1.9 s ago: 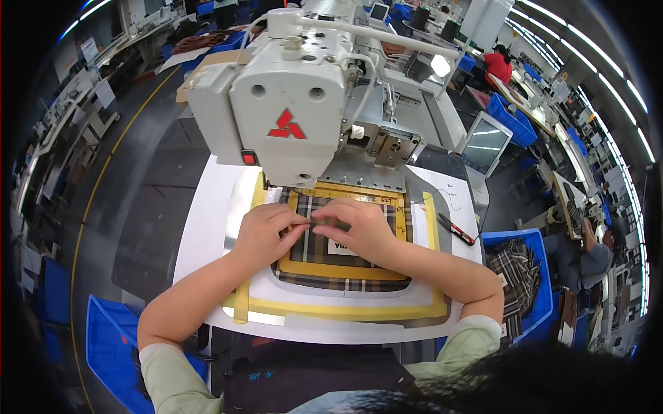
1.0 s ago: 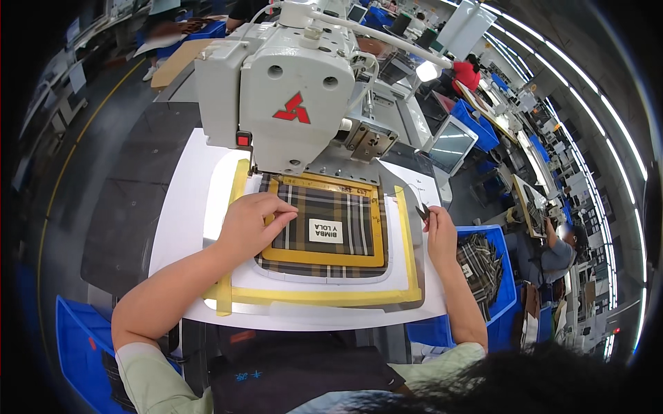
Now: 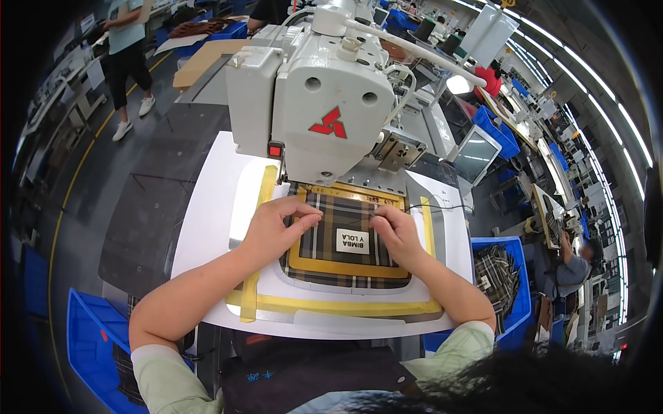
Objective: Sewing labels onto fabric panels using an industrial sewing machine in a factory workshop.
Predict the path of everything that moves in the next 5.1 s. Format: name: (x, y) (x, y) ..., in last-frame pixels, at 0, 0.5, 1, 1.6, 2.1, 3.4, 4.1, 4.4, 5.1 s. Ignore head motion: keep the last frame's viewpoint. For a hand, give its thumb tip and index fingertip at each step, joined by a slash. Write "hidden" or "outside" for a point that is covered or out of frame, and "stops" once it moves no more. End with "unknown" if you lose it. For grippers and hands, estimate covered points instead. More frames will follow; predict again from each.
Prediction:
red and black thread snips: (377, 216) (421, 232) (428, 240) (428, 240) hidden hidden hidden hidden hidden
left hand: (314, 220)/(313, 217) (314, 217)/(314, 216) (315, 217)/(314, 215) (312, 215)/(309, 212) (303, 196)/(298, 196) unknown
right hand: (369, 219)/(370, 219) (416, 236)/(422, 228) (343, 229)/(340, 217) (322, 212)/(323, 208) (321, 203)/(323, 199) (319, 213)/(321, 210) (318, 190)/(319, 185) (313, 187)/(310, 184) (311, 186)/(309, 183)

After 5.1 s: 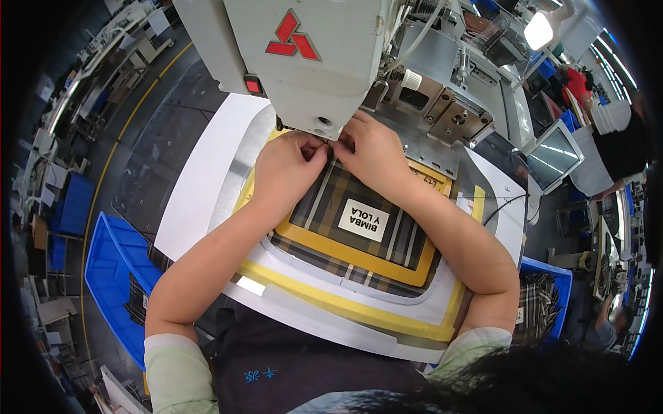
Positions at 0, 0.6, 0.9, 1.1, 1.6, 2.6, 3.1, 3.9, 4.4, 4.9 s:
right hand: (336, 140)/(335, 136) (333, 139)/(335, 134) (333, 138)/(334, 134) (333, 139)/(333, 136) (331, 137)/(335, 135) (330, 137)/(334, 136) (331, 139)/(332, 135) (333, 140)/(332, 137) (333, 140)/(336, 136) (339, 174)/(336, 166)

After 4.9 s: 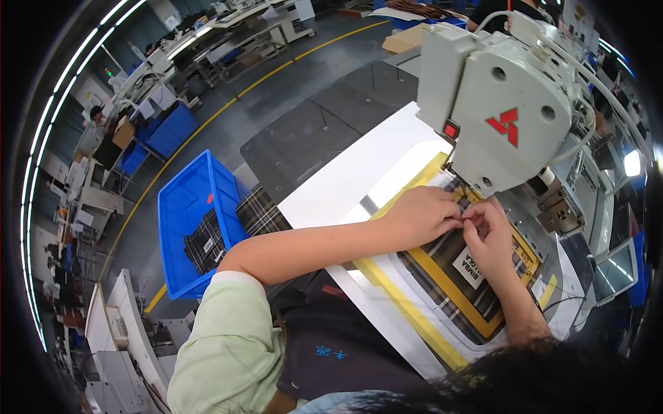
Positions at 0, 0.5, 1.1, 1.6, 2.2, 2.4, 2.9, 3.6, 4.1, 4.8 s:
left hand: (453, 221)/(450, 213) (462, 209)/(456, 206) (451, 208)/(450, 203) (450, 206)/(447, 203) (448, 207)/(445, 205) (447, 207)/(446, 204) (448, 207)/(446, 205) (447, 205)/(446, 202) (435, 196)/(434, 192) (428, 192)/(425, 186)
right hand: (463, 222)/(463, 214) (471, 215)/(473, 207) (461, 215)/(463, 209) (468, 207)/(472, 203) (471, 209)/(475, 198) (471, 208)/(474, 197) (468, 207)/(472, 199) (478, 211)/(483, 199) (592, 293)/(592, 298) (577, 301)/(582, 296)

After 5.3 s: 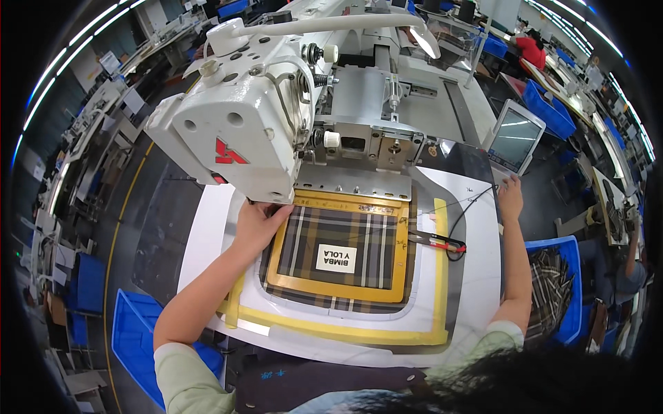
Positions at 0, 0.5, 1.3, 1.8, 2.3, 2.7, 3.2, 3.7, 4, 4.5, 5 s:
left hand: (289, 210)/(285, 205) (235, 213)/(233, 217) (235, 212)/(231, 216) (239, 217)/(235, 220) (245, 217)/(243, 219) (236, 213)/(233, 217) (245, 217)/(242, 219) (264, 233)/(261, 234) (274, 241)/(273, 240) (269, 238)/(269, 232) (262, 236)/(264, 232)
right hand: (503, 186)/(505, 180) (490, 183)/(490, 178) (498, 190)/(499, 184) (500, 188)/(501, 181) (500, 184)/(500, 178) (491, 183)/(491, 176) (491, 183)/(490, 176) (503, 190)/(502, 182) (508, 194)/(507, 186) (510, 194)/(512, 186) (510, 193)/(512, 185)

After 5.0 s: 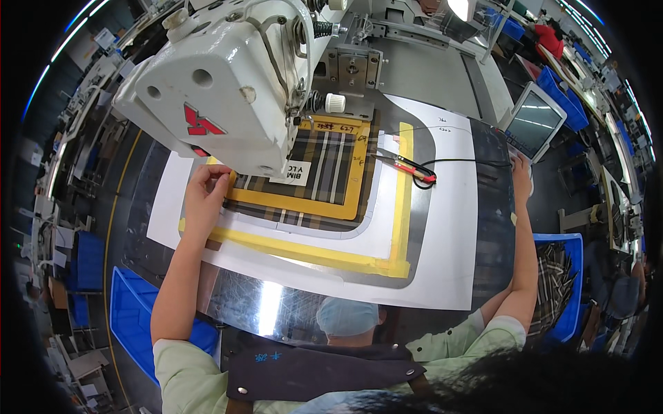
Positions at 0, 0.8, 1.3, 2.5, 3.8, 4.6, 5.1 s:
left hand: (224, 175)/(227, 172) (215, 176)/(217, 171) (216, 182)/(217, 171) (234, 158)/(239, 142) (242, 160)/(258, 149) (246, 142)/(256, 143) (253, 157)/(265, 139)
right hand: (510, 164)/(513, 156) (513, 167)/(514, 157) (522, 161)/(524, 150) (275, 202)/(271, 184) (270, 204)/(258, 185) (256, 207)/(249, 191) (262, 205)/(255, 190)

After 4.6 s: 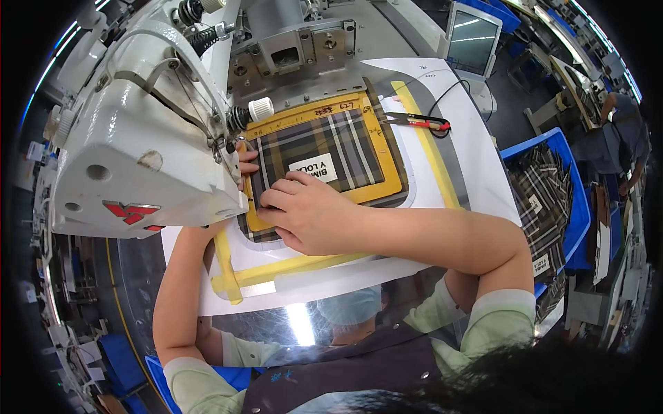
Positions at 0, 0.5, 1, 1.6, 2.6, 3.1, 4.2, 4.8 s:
red and black thread snips: (420, 121) (420, 121) (420, 121) (420, 121) (420, 121) (420, 121) (472, 133) (478, 132)
left hand: (234, 172)/(244, 168) (243, 184)/(246, 160) (242, 170)/(254, 148) (233, 166)/(250, 148) (234, 169)/(241, 147) (232, 157)/(231, 143) (284, 194)/(283, 154) (290, 196)/(294, 155)
right hand: (282, 231)/(267, 220) (288, 227)/(274, 215) (291, 222)/(278, 210) (289, 217)/(283, 205) (276, 173)/(266, 157) (282, 176)/(267, 153) (479, 151)/(476, 130) (385, 136)/(371, 126)

